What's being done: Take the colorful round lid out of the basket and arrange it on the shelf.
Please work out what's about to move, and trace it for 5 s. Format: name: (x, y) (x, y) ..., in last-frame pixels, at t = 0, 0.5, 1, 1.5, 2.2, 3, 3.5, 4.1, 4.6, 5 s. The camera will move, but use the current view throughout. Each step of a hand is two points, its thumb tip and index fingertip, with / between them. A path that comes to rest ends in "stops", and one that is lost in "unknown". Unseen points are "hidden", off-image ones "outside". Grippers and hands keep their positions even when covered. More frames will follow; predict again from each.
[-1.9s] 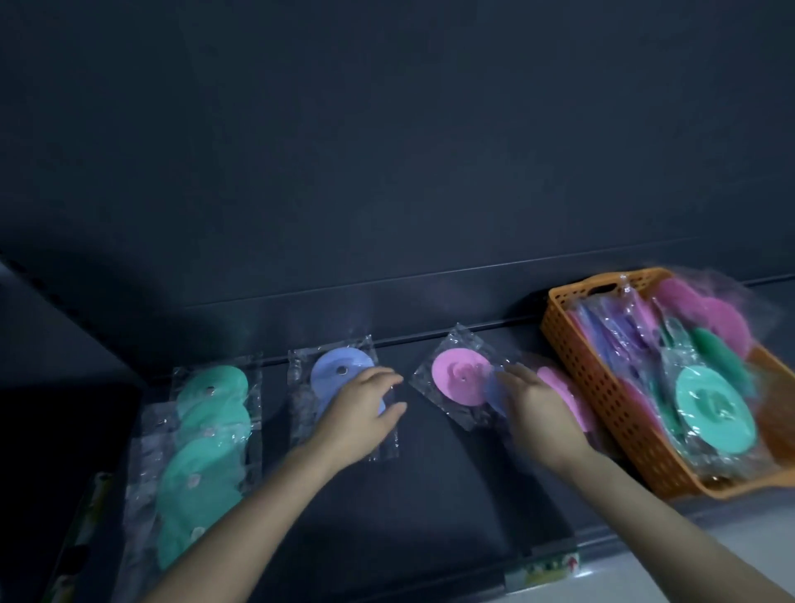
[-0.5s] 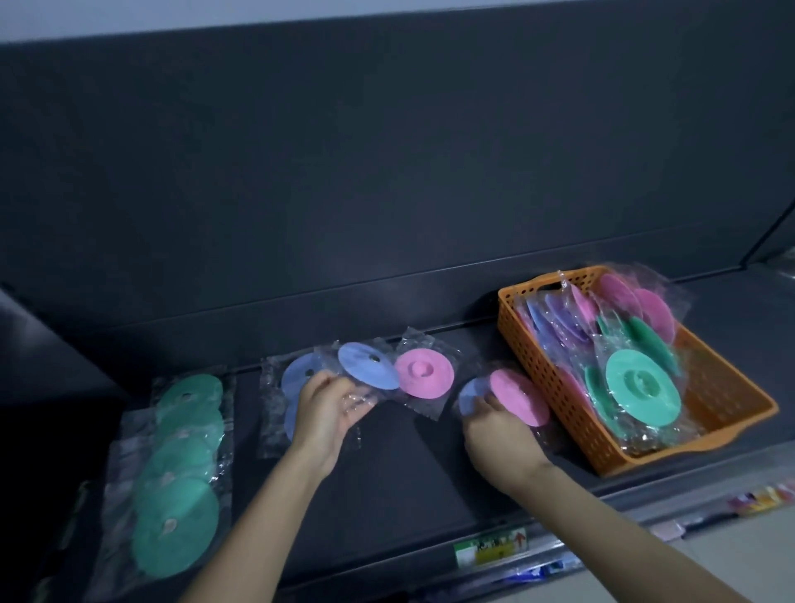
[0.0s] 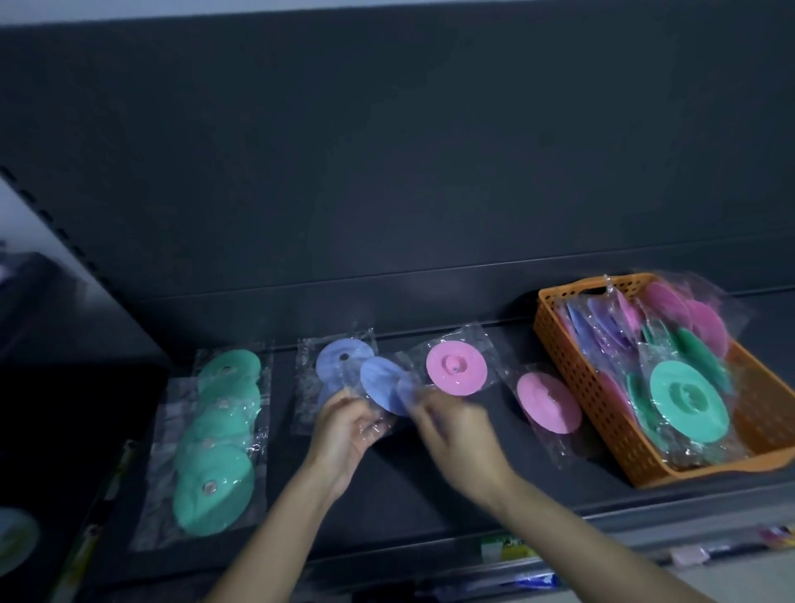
blue round lid in clear bag: (384, 383) (362, 395) (343, 419) stops
blue round lid in clear bag: (410, 395) (380, 442) (351, 471) (354, 467) (344, 468) (355, 461) stops
pink round lid in clear bag: (456, 367) (456, 367) (456, 367) (456, 367) (456, 367) (461, 366) (456, 337) (434, 351) (433, 347) (429, 345)
pink round lid in clear bag: (548, 402) (548, 402) (548, 402) (548, 402) (548, 402) (524, 381) (512, 355) (461, 380) (436, 382) (436, 381)
left hand: (377, 414)/(378, 401) (342, 430)/(345, 409) (306, 434)/(299, 417) (293, 418)/(289, 387) (345, 444)/(329, 392) (446, 393)/(463, 352) (434, 330)/(440, 325) (401, 347)/(400, 330) (392, 339)/(392, 314) (426, 370)/(420, 338)
right hand: (413, 401)/(414, 416) (422, 409)/(423, 396) (377, 425)/(396, 428) (384, 412)/(374, 410) (384, 433)/(388, 434) (527, 416)/(526, 385) (530, 378)/(519, 353) (457, 411)/(446, 384) (437, 405)/(426, 374) (444, 388)/(452, 353)

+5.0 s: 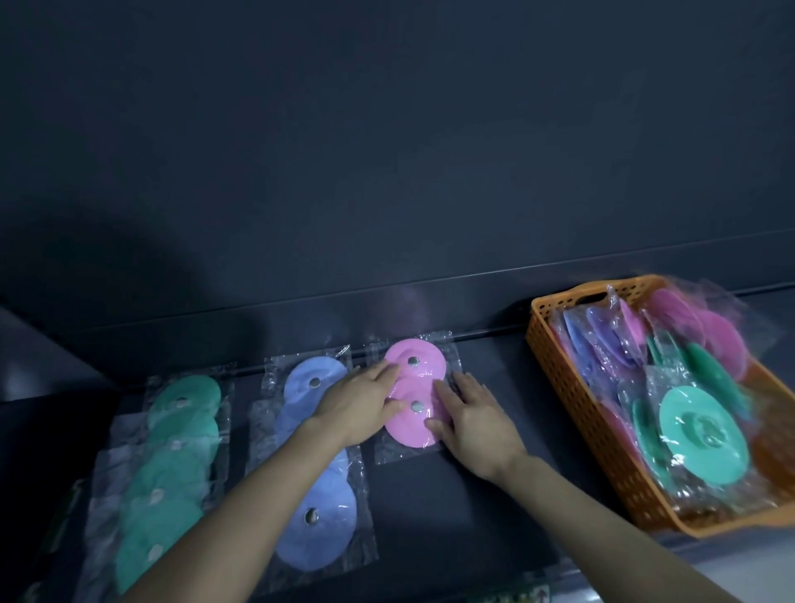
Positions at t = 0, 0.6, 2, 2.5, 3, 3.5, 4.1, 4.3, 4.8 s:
green round lid in clear bag: (703, 434) (703, 434) (623, 312) (549, 321) (603, 332) (505, 351) (303, 452) (226, 495) (113, 563)
green round lid in clear bag: hidden hidden hidden (748, 358) (771, 307) (645, 304) (432, 373) (392, 394) (322, 445)
blue round lid in clear bag: hidden hidden hidden (754, 406) (747, 362) (628, 364) (436, 437) (396, 458) (329, 513)
left hand: (406, 397)/(400, 357) (523, 384)/(525, 356) (609, 314)/(608, 317) (527, 321)/(537, 320) (580, 336)/(590, 334) (511, 354)/(488, 338) (307, 457)/(294, 434) (232, 494)/(210, 477) (92, 545)/(93, 536)
right hand: (426, 416)/(436, 372) (585, 378)/(579, 351) (672, 385)/(703, 385) (766, 376)/outside (780, 324)/(774, 348) (655, 319)/(655, 343) (445, 390)/(437, 401) (407, 412)/(407, 432) (338, 457)/(348, 484)

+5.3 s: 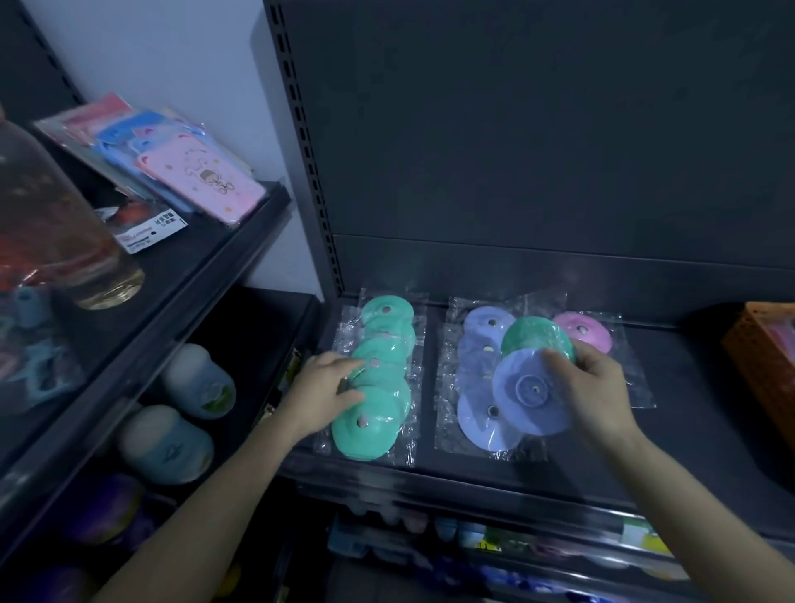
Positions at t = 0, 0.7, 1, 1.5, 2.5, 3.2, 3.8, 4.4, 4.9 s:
green round lid in clear bag: (538, 339) (529, 343) (532, 344) (529, 344) (573, 352) (664, 362) (729, 368) (667, 345) (672, 344)
blue round lid in clear bag: (532, 390) (524, 394) (528, 395) (525, 393) (549, 371) (548, 342) (594, 337) (587, 335) (593, 343)
left hand: (361, 391)/(363, 360) (393, 408)/(382, 360) (390, 379)/(333, 330) (387, 369)/(353, 336) (542, 386)/(547, 362) (552, 345)/(548, 352) (600, 338)/(598, 337) (592, 337)/(601, 335) (605, 340)/(595, 335)
right hand: (545, 353)/(550, 369) (537, 356)/(541, 372) (541, 358)/(546, 374) (538, 355)/(543, 371) (584, 340)/(561, 355) (687, 374)/(686, 370) (745, 377)/(741, 373) (677, 368)/(669, 346) (654, 334)/(651, 314)

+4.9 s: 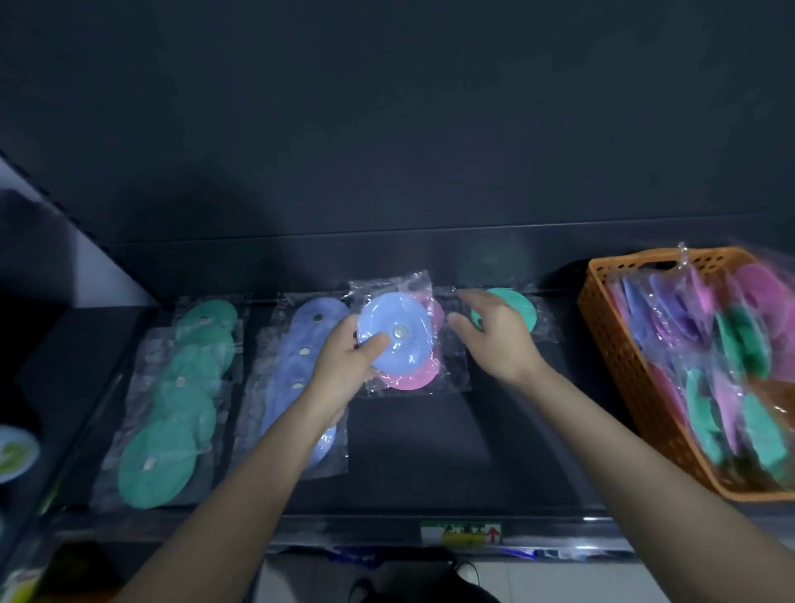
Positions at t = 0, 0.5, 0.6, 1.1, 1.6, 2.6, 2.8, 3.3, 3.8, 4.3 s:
blue round lid in clear bag: (395, 333) (316, 412) (296, 423) (282, 461) stops
left hand: (391, 334)/(390, 327) (309, 386)/(316, 359) (289, 392)/(289, 364) (271, 444)/(262, 393) (281, 451)/(264, 406) (170, 448)/(139, 413) (160, 425)/(140, 402) (133, 381)/(140, 383) (128, 355)/(132, 379) (137, 367)/(131, 353)
right hand: (453, 315)/(459, 290) (348, 380)/(353, 379) (337, 404)/(342, 401) (326, 457)/(331, 451) (311, 454)/(319, 419) (201, 436)/(182, 448) (205, 419)/(183, 427) (240, 355)/(223, 365) (236, 366)/(223, 377) (216, 372)/(209, 373)

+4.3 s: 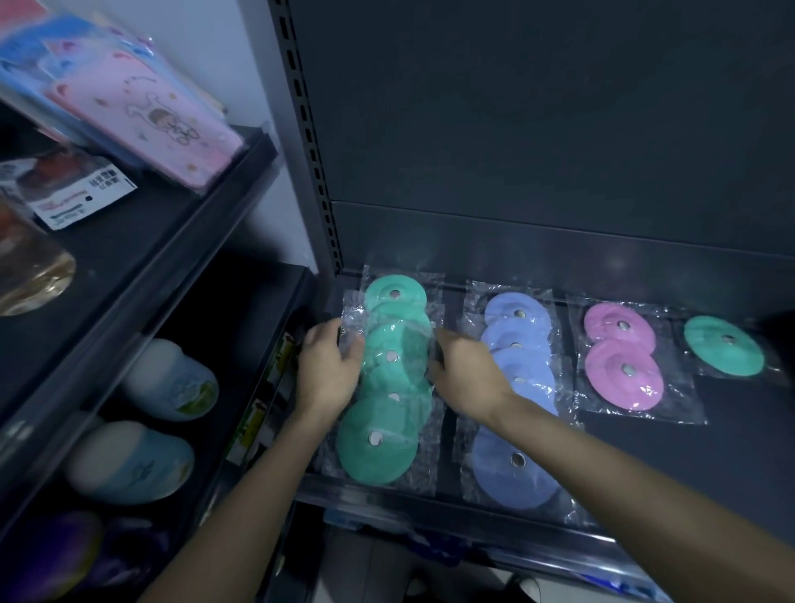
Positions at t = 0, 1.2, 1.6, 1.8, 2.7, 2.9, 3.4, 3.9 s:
left hand: (357, 334)/(340, 318) (544, 388)/(542, 363) (782, 423)/(775, 401) outside outside outside outside outside
right hand: (441, 355)/(438, 355) (642, 423)/(637, 417) outside outside outside outside outside outside

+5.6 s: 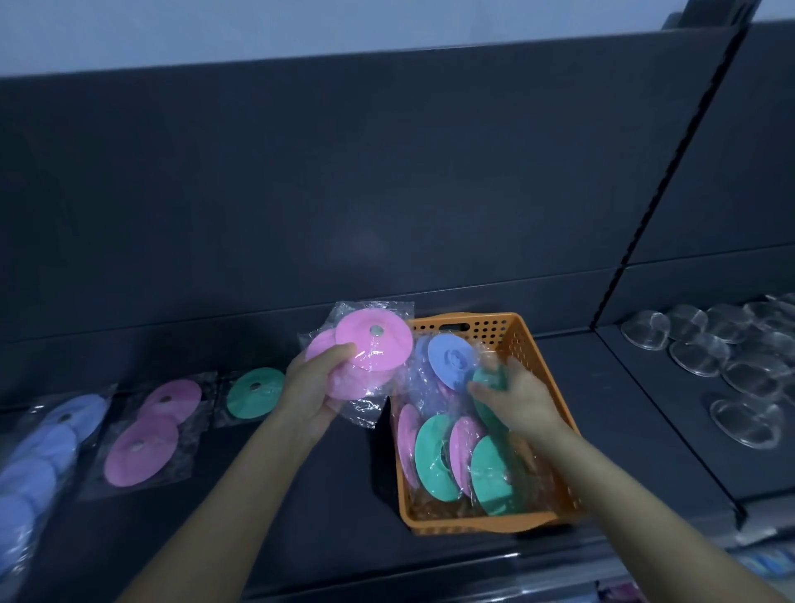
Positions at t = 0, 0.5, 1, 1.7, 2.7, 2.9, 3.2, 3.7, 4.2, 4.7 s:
bunch of pink lids in clear bags: (360, 352) (358, 362) (348, 362) (198, 442) (173, 489) (175, 493) (170, 498) (158, 490) (156, 510) (148, 515)
bunch of green lids in clear bags: (489, 392) (484, 381) (488, 341) (330, 416) (320, 452) stops
left hand: (358, 350)/(355, 333) (356, 360)/(349, 342) (343, 362)/(339, 342) (180, 444)/(183, 429) (138, 492)/(147, 466) (150, 494)/(142, 467) (122, 467)/(141, 459) (109, 480)/(119, 464) (110, 485)/(97, 486) (99, 486)/(92, 490)
right hand: (470, 384)/(493, 375) (452, 397)/(496, 363) (497, 351)/(497, 316) (341, 458)/(318, 410) (183, 528)/(215, 485) (175, 529)/(210, 472) (177, 528)/(199, 502) (193, 490)/(187, 500) (203, 495)/(191, 506) (181, 510)/(172, 523)

